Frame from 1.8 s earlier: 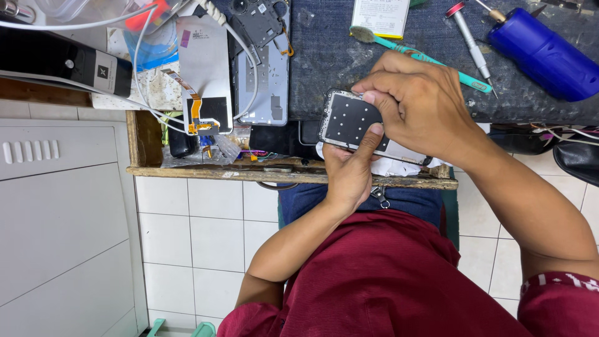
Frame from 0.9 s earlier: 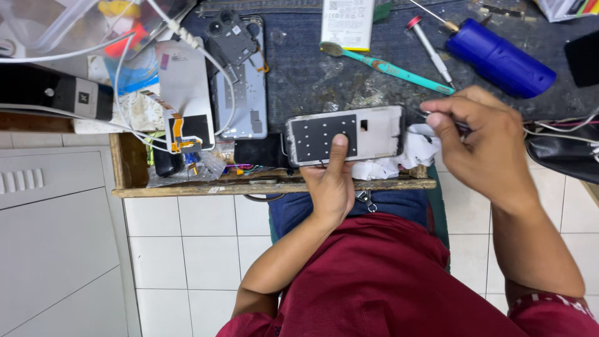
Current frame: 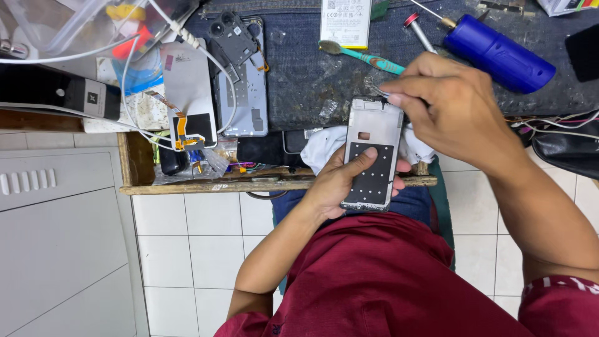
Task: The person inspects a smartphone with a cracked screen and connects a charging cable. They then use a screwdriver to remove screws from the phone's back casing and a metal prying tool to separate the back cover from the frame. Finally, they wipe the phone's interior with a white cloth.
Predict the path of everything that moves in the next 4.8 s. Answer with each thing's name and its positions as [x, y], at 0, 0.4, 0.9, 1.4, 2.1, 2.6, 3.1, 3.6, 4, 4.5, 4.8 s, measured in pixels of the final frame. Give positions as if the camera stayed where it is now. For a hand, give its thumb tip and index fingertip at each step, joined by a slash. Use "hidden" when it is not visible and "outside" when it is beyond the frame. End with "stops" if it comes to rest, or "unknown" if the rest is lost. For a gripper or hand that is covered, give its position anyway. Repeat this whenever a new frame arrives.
light blue curved tweezers: [384, 93] [375, 95] [365, 99] [395, 100] [439, 102] [436, 103] hidden hidden hidden [441, 98] [436, 98]
right hand: [398, 98]/[388, 88] [392, 100]/[384, 94] [370, 103]/[361, 94] [392, 88]/[385, 81] [417, 104]/[410, 96] [414, 105]/[406, 97] [396, 99]/[388, 93] [416, 103]/[408, 97] [414, 101]/[407, 97] [410, 102]/[398, 96] [403, 102]/[390, 94]

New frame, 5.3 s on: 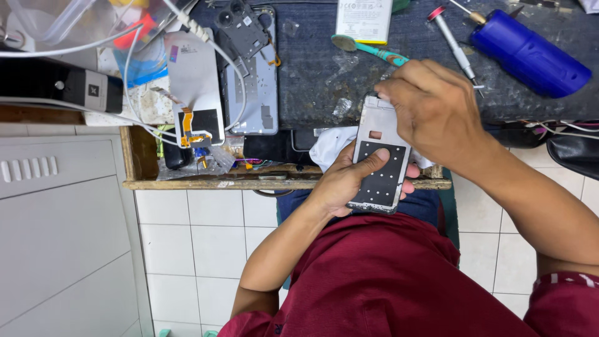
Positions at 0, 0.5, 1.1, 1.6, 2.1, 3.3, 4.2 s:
phone frame with black dotted pad: [382, 154] [381, 154] [383, 151] [382, 152] [382, 151] [408, 138] [409, 138]
light blue curved tweezers: [435, 90] [430, 84] [436, 83] [432, 88] [445, 92] [422, 99] [418, 100]
left hand: [384, 149]/[400, 147] [383, 149]/[400, 148] [383, 147]/[398, 144] [383, 147]/[401, 144] [383, 147]/[399, 143] [379, 128]/[398, 130] [379, 131]/[394, 126]
right hand: [401, 95]/[385, 86] [390, 101]/[377, 95] [395, 92]/[384, 82] [388, 97]/[382, 87] [407, 99]/[390, 82] [380, 120]/[369, 102] [375, 124]/[368, 103]

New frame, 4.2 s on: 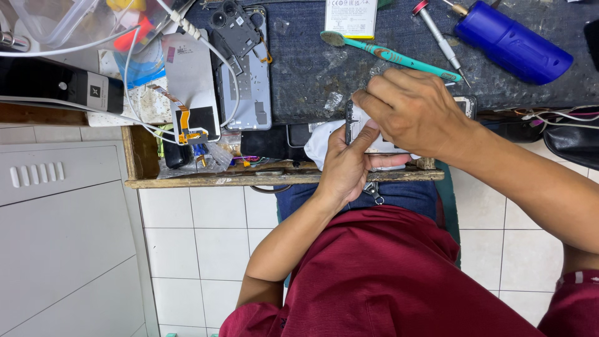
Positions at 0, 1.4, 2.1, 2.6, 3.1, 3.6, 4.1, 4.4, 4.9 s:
phone frame with black dotted pad: [402, 129] [408, 125] [395, 128] [396, 129] [381, 183] [350, 169] [351, 164] [351, 163] [351, 159]
light blue curved tweezers: [408, 90] hidden hidden hidden [415, 68] stops
black bottle with yellow nozzle: [592, 45] [592, 45] [592, 45] [592, 45] [592, 45] [592, 45] [598, 55] [429, 128] [425, 129]
left hand: [372, 123]/[387, 118] [373, 120]/[387, 116] [371, 119]/[385, 119] [367, 122]/[380, 118] [362, 168]/[367, 174] [307, 148]/[380, 160] [313, 148]/[374, 148] [315, 146]/[374, 154] [316, 143]/[376, 156]
right hand: [367, 116]/[359, 96] [460, 104]/[448, 92] [374, 105]/[366, 95] [370, 91]/[364, 80] [368, 139]/[370, 133] [587, 41]/[585, 52] [528, 86]/[560, 56] [420, 136]/[407, 102] [422, 132]/[410, 104]

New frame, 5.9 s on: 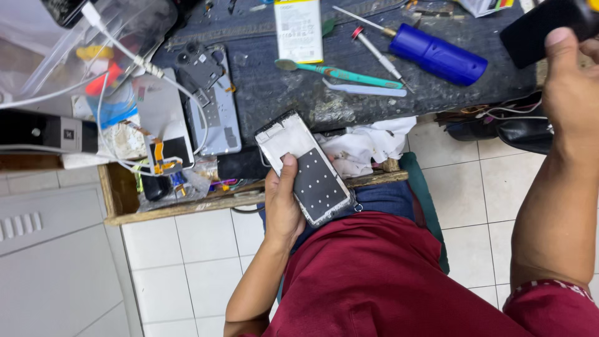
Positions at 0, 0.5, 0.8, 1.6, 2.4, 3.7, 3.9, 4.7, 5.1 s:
phone frame with black dotted pad: [302, 168] [293, 165] [323, 153] [314, 142] [320, 142] [310, 144] [320, 147] [313, 153] [301, 164]
black bottle with yellow nozzle: [548, 28] [499, 43] stops
white cloth: [365, 146] [365, 144] [386, 138] [347, 163] [375, 138] [339, 143] [349, 136] [368, 123] [360, 119]
left hand: [289, 157]/[314, 152] [277, 160]/[289, 156] [307, 151]/[318, 147] [301, 143]/[312, 139] [306, 142]/[317, 138] [305, 139]/[308, 130] [312, 140]/[320, 138] [282, 128]/[314, 119] [266, 133]/[321, 144]
right hand: [566, 49]/[564, 56] [408, 143]/[397, 135] [438, 107]/[435, 96] [345, 119]/[334, 113] [350, 114]/[334, 111] [294, 112]/[264, 99] unknown

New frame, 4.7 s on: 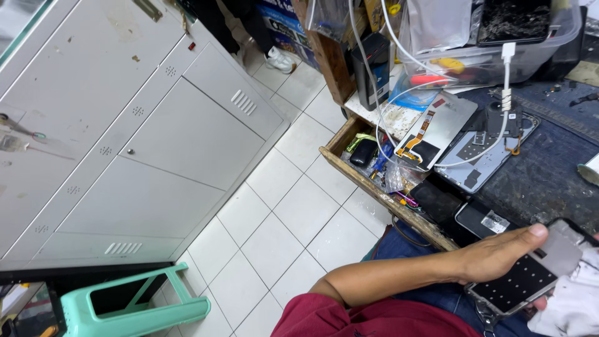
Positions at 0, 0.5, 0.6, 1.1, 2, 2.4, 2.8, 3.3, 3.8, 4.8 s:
phone frame with black dotted pad: [530, 270] [516, 265] [520, 268] [560, 194] [521, 182] [527, 184] [521, 186] [525, 182] [543, 216] [491, 189]
white cloth: [573, 301] [572, 290] [574, 297] [574, 269] [543, 274] [549, 277] [539, 277] [554, 275] [556, 283] [545, 277]
left hand: [540, 230]/[560, 250] [527, 219]/[548, 273] [530, 219]/[551, 278] [498, 245]/[532, 158] [468, 165]/[540, 146] [457, 151]/[556, 152] [453, 144]/[565, 160] [454, 140]/[568, 162] [498, 158]/outside [447, 154]/[526, 174]
right hand: [578, 251]/[572, 243] [573, 244]/[567, 242] [571, 250]/[565, 248] [581, 242]/[596, 231] [566, 242]/[588, 218] [587, 244]/[590, 229] [570, 251]/[564, 241] [596, 268]/[597, 243] [592, 275]/[597, 249] outside/[591, 256]

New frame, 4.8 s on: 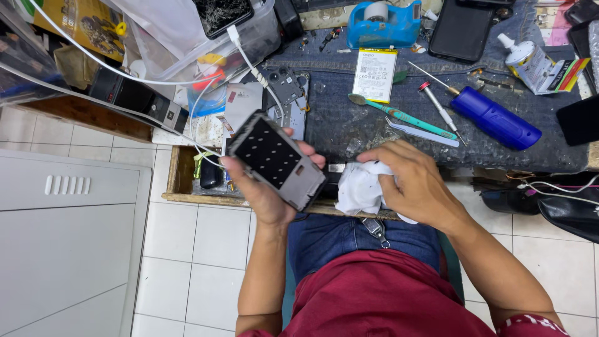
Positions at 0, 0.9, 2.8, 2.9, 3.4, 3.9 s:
phone frame with black dotted pad: [276, 162] [186, 208] [329, 186] stops
white cloth: [363, 187] [376, 173] [400, 180] stops
left hand: [221, 163]/[290, 133] [122, 237]/[194, 181] [281, 164]/[352, 169] [283, 164]/[355, 169] [281, 166]/[354, 169] [329, 189]/[355, 160]
right hand: [382, 175]/[363, 159] [353, 202]/[347, 184] outside outside outside outside

